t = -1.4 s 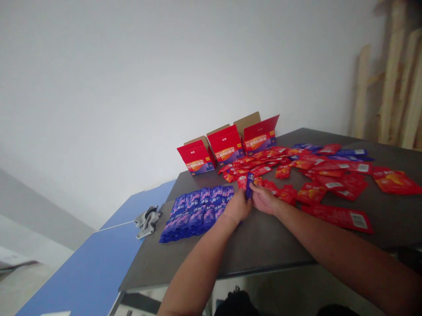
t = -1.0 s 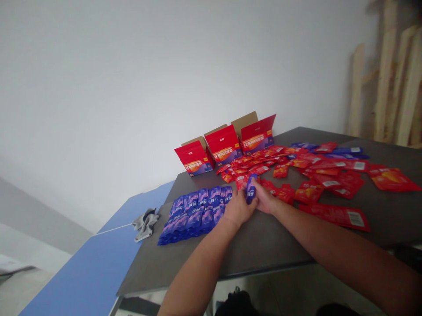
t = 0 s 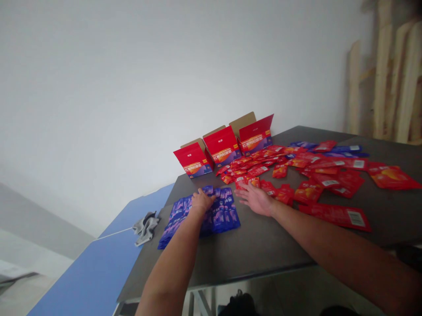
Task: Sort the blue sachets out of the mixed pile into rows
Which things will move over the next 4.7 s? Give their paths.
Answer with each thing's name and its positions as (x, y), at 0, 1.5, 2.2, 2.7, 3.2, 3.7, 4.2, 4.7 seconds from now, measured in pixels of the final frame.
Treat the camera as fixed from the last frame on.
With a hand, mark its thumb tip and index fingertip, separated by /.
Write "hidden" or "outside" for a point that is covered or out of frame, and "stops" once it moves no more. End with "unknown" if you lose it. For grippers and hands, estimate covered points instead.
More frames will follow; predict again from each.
blue sachet: hidden hidden hidden hidden (227, 163) (256, 180) (261, 181) (255, 170)
left hand: (215, 196)/(201, 192) (276, 218)/(277, 223) unknown
right hand: (248, 182)/(238, 184) (250, 184)/(250, 184) (228, 176)/(224, 173) unknown

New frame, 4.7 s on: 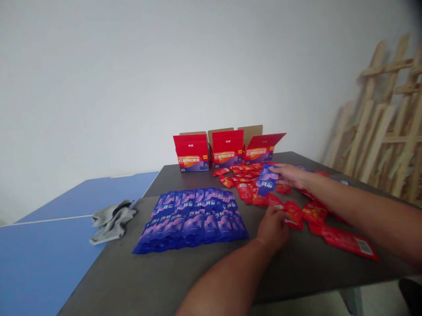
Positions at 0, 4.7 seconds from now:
left hand: (283, 225)/(292, 219) (281, 228)/(288, 232)
right hand: (268, 171)/(268, 170) (290, 178)/(303, 179)

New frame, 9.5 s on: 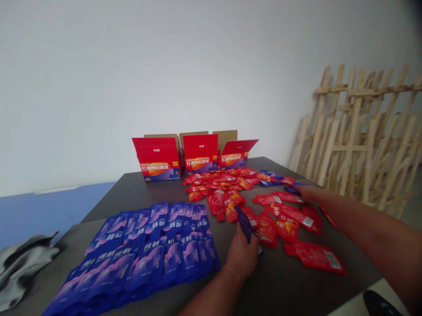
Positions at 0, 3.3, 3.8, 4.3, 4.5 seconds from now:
blue sachet: (294, 190) (236, 214) (229, 233) (231, 219) (232, 221)
right hand: (300, 194)/(295, 191) (234, 217)/(232, 209) (229, 234)/(222, 225) (230, 224)/(228, 222) (231, 233)/(225, 228)

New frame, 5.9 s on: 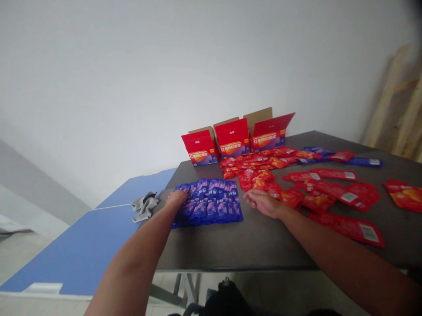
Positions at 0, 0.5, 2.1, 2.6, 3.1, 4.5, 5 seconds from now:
blue sachet: hidden hidden hidden hidden (310, 152) (268, 193) (198, 179)

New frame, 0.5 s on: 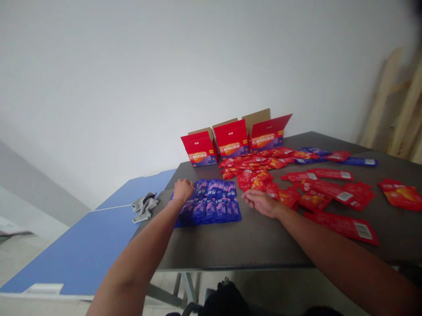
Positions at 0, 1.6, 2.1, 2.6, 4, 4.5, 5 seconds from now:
blue sachet: hidden hidden hidden (307, 153) (265, 193) (197, 179) (189, 187)

